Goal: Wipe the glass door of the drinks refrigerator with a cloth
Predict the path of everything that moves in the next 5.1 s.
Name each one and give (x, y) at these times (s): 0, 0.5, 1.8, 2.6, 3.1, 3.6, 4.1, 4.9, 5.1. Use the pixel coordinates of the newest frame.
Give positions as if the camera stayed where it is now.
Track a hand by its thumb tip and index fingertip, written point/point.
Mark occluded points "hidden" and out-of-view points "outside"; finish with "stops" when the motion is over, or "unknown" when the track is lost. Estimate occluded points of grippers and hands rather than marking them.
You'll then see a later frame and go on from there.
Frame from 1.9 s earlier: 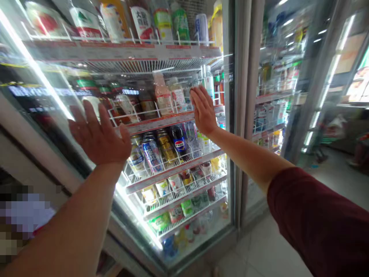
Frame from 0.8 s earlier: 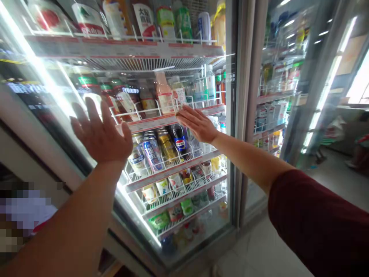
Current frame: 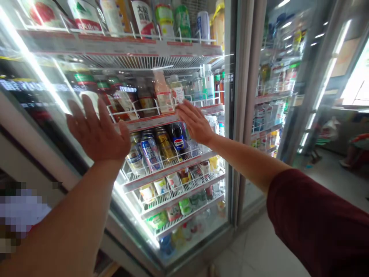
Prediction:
beige patterned wiping cloth: (184, 113) (180, 112) (184, 109) (182, 106) (184, 103) (179, 111) (174, 119) (181, 114) (186, 104)
right hand: (188, 117)/(176, 102) (184, 115)/(169, 104) (187, 117)/(172, 106) (185, 115)/(170, 102) (187, 112)/(174, 95) (183, 118)/(169, 104) (180, 124)/(163, 112) (186, 119)/(171, 107) (189, 112)/(176, 96)

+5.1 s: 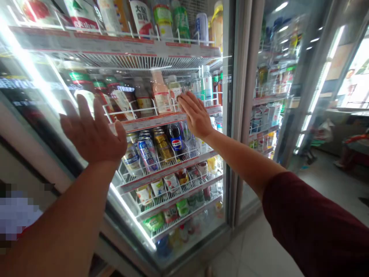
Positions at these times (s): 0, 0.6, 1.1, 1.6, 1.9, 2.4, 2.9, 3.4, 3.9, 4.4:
beige patterned wiping cloth: (184, 105) (182, 115) (179, 116) (182, 108) (176, 116) (184, 107) (192, 104) (176, 97) (157, 98) (175, 101)
right hand: (187, 113)/(174, 97) (186, 118)/(172, 106) (183, 120)/(167, 109) (184, 116)/(171, 100) (181, 121)/(164, 110) (187, 114)/(173, 102) (192, 111)/(184, 92) (178, 107)/(165, 90) (162, 110)/(144, 92) (177, 112)/(164, 94)

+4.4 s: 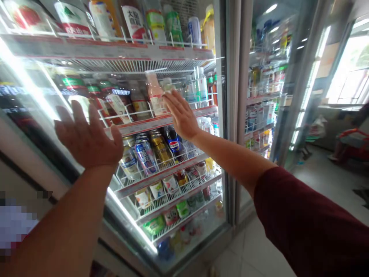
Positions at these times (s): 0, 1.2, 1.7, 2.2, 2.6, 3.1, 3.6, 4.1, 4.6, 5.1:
beige patterned wiping cloth: (171, 104) (207, 118) (206, 126) (186, 122) (170, 120) (168, 118) (159, 106) (157, 104) (153, 110) (156, 95)
right hand: (173, 114)/(159, 97) (208, 122)/(200, 109) (207, 132)/(201, 118) (189, 129)/(178, 115) (176, 128)/(159, 117) (172, 126)/(157, 109) (163, 117)/(148, 95) (166, 113)/(147, 97) (160, 120)/(141, 104) (163, 105)/(147, 93)

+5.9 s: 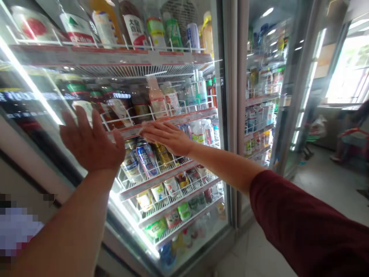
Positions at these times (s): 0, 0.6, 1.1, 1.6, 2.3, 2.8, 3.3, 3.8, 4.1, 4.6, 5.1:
beige patterned wiping cloth: (151, 133) (155, 88) (153, 98) (161, 133) (168, 118) (147, 143) (151, 143) (131, 124) (166, 162) (166, 147) (157, 143)
left hand: (120, 135)/(95, 111) (119, 135)/(95, 111) (118, 135)/(95, 111) (120, 135)/(95, 111) (120, 135)/(95, 111) (143, 153)/(147, 144) (147, 152)/(152, 142) (138, 132)/(146, 118) (176, 169)/(184, 158) (182, 158)/(184, 145) (173, 155)/(174, 140)
right hand: (163, 138)/(141, 133) (159, 102)/(143, 80) (161, 112)/(144, 101) (173, 133)/(153, 131) (175, 126)/(161, 115) (148, 144)/(139, 133) (199, 133)/(197, 119) stops

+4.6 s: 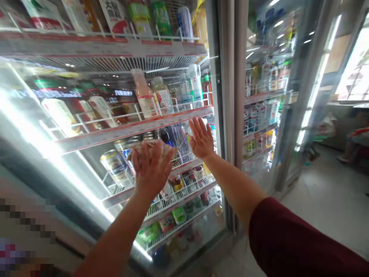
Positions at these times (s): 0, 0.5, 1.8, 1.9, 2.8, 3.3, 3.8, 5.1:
beige patterned wiping cloth: (151, 152) (140, 148) (139, 192) (120, 183) (84, 166) (83, 139) (118, 142) (157, 152)
left hand: (170, 164)/(173, 150) (160, 161)/(160, 144) (152, 195)/(151, 184) (141, 188)/(136, 174) (123, 177)/(100, 157) (118, 150)/(103, 131) (145, 148)/(133, 130) (166, 159)/(175, 151)

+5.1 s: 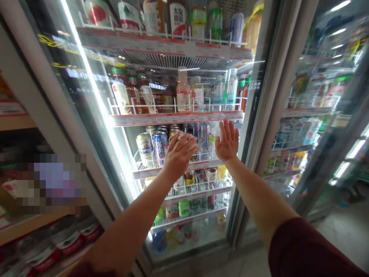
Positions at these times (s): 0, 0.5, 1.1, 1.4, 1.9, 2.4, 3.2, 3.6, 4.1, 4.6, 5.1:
beige patterned wiping cloth: (186, 142) (187, 144) (173, 119) (189, 149) (170, 131) (161, 136) (160, 167) (148, 155) (150, 160) (151, 163) (157, 159)
left hand: (191, 151)/(201, 146) (190, 152)/(202, 144) (184, 135)/(191, 120) (197, 161)/(204, 149) (183, 145)/(188, 131) (172, 152)/(178, 138) (166, 174)/(176, 166) (162, 165)/(165, 150) (162, 169)/(167, 154) (159, 172)/(167, 159) (161, 167)/(172, 157)

